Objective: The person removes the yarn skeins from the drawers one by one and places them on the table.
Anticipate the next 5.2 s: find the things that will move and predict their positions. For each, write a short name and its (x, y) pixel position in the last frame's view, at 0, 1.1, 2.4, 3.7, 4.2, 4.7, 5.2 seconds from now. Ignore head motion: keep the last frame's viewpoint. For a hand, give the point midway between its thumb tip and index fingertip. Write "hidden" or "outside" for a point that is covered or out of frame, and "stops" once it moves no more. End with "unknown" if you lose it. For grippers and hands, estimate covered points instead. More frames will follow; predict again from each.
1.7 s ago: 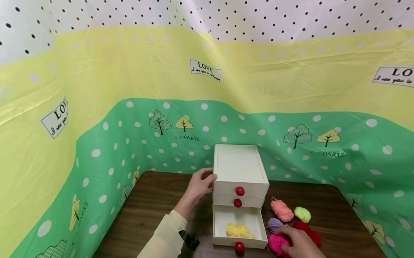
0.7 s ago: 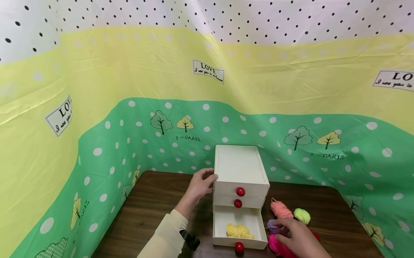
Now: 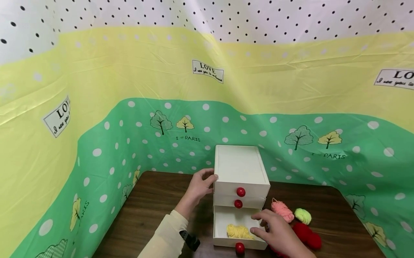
yellow yarn skein: (240, 232) (240, 232) (236, 233) (253, 231) (268, 231) (280, 234) (295, 239)
right hand: (257, 228) (243, 232) (242, 238) (260, 232) (274, 231) (287, 234) (303, 236)

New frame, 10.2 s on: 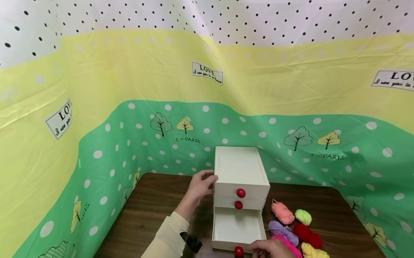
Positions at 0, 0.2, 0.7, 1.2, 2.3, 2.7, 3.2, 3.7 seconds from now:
white drawer with red knob: (239, 231) (239, 231) (238, 231) (238, 230) (239, 222) (238, 218) (238, 214) (238, 212)
right hand: outside outside outside outside (243, 243) (243, 235) (243, 227) (242, 221)

